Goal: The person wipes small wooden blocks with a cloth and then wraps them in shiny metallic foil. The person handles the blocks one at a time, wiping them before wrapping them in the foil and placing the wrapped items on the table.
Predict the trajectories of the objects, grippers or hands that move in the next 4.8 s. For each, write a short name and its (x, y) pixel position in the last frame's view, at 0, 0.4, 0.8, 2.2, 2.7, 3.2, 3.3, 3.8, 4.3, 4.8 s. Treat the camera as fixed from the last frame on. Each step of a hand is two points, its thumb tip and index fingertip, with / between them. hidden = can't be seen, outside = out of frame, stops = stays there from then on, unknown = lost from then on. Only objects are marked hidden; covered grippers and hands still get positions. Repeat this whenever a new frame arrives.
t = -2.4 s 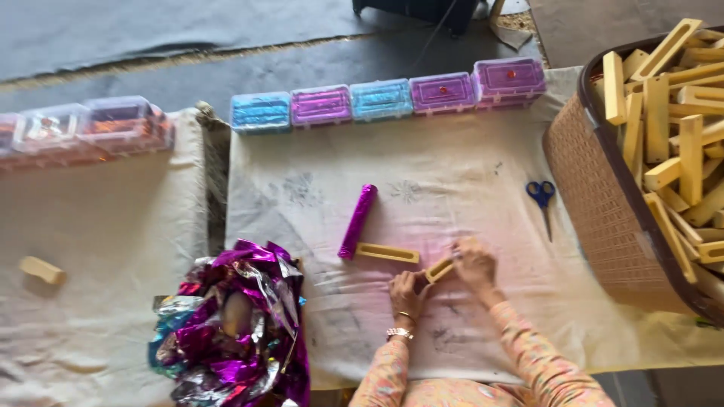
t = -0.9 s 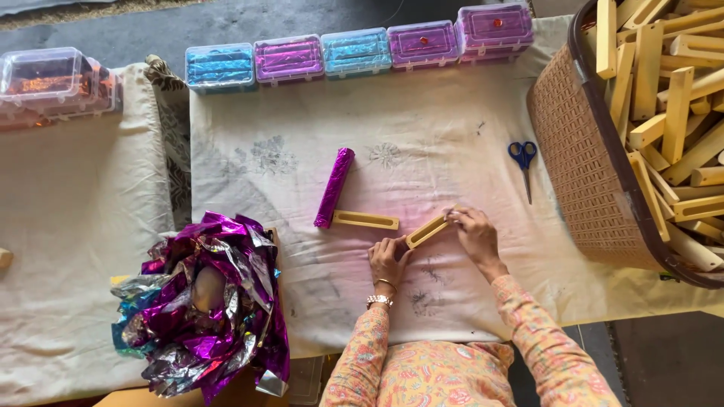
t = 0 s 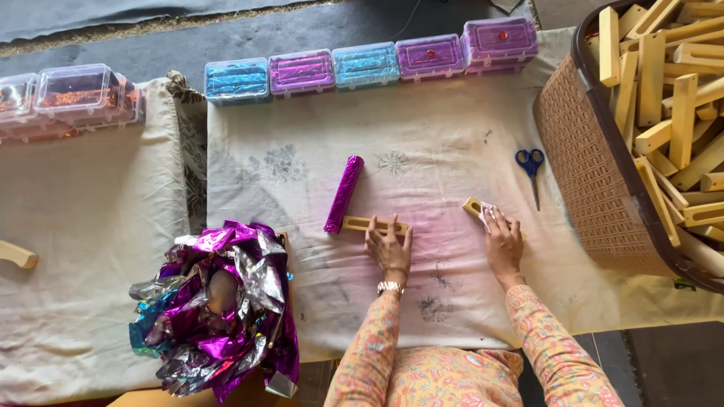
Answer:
slotted wooden block: (376, 226) (416, 224) (422, 234) stops
small pale pink cloth: (488, 214) (488, 211) (432, 224) (411, 239) (412, 240) (405, 247) (413, 244) (426, 233) (438, 227) (440, 227)
left hand: (411, 229)/(393, 215) (411, 254)/(424, 240) (406, 256)/(400, 239) stops
right hand: (488, 228)/(486, 211) (492, 227)/(487, 210) (440, 236)/(436, 225) (420, 235)/(413, 228) (430, 237)/(417, 232) (412, 248)/(407, 243) (426, 242)/(418, 237) (433, 231)/(426, 226) (444, 230)/(435, 222) (447, 229)/(439, 219)

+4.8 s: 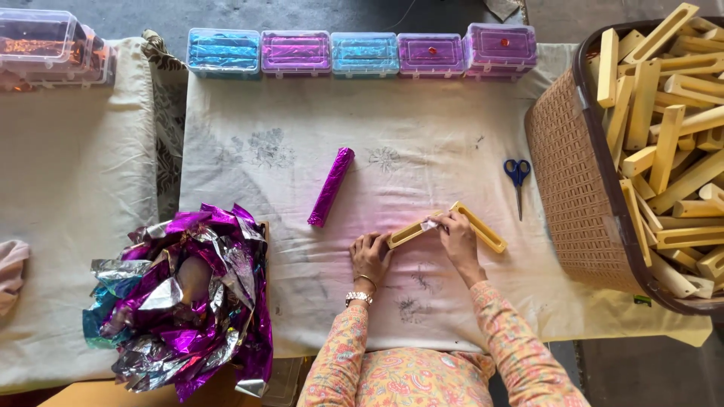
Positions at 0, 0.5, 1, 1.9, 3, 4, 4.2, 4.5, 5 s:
small pale pink cloth: (431, 224) (431, 215) (428, 217) (389, 243) (400, 239) (413, 234) (403, 244) (409, 237) (406, 236)
right hand: (438, 226)/(430, 215) (436, 224)/(429, 209) (439, 228)/(430, 213) (411, 247)/(396, 236) (418, 244)/(403, 231) (425, 242)/(419, 230) (421, 250)/(411, 239) (418, 248)/(409, 233) (416, 241)/(407, 230)

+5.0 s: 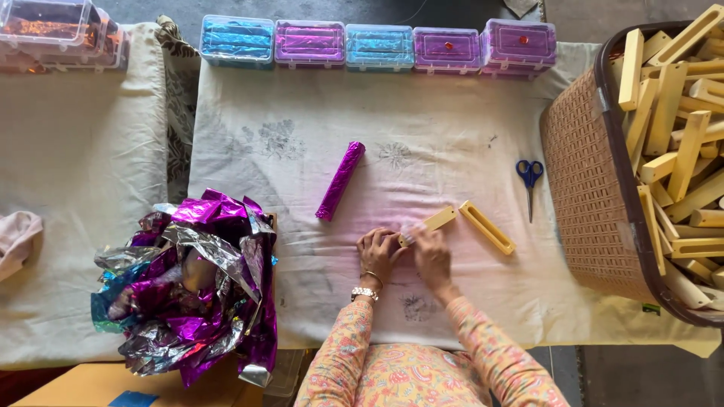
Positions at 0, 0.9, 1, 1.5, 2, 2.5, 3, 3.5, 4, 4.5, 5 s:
small pale pink cloth: (411, 234) (444, 208) (421, 226) (418, 225) (430, 215) (429, 213) (439, 210) (438, 213) (440, 213) (422, 223) (432, 223)
left hand: (407, 249)/(397, 234) (407, 249)/(395, 234) (407, 250)/(395, 235) (408, 248)/(397, 233) (404, 245)/(396, 231) (394, 243)/(390, 229) (396, 241)/(395, 229) (394, 244)/(393, 231) (390, 240)/(390, 234) (395, 257)/(397, 241) (398, 254)/(387, 234)
right hand: (420, 239)/(411, 228) (451, 219)/(444, 209) (429, 228)/(417, 218) (427, 232)/(420, 224) (434, 227)/(429, 215) (441, 225)/(435, 211) (447, 221)/(442, 209) (446, 226)/(439, 213) (449, 224)/(445, 213) (428, 237)/(423, 229) (438, 217)/(439, 211)

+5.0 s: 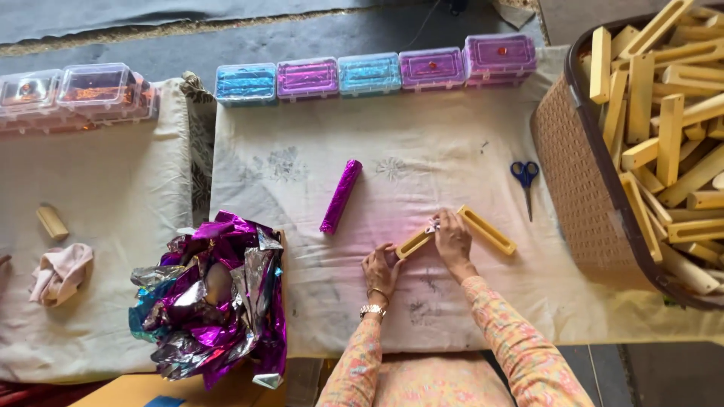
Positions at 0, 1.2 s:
slotted wooden block: (421, 239) (436, 248)
small pale pink cloth: (433, 227) (554, 244)
right hand: (437, 221)/(438, 214) (495, 246)/(506, 231)

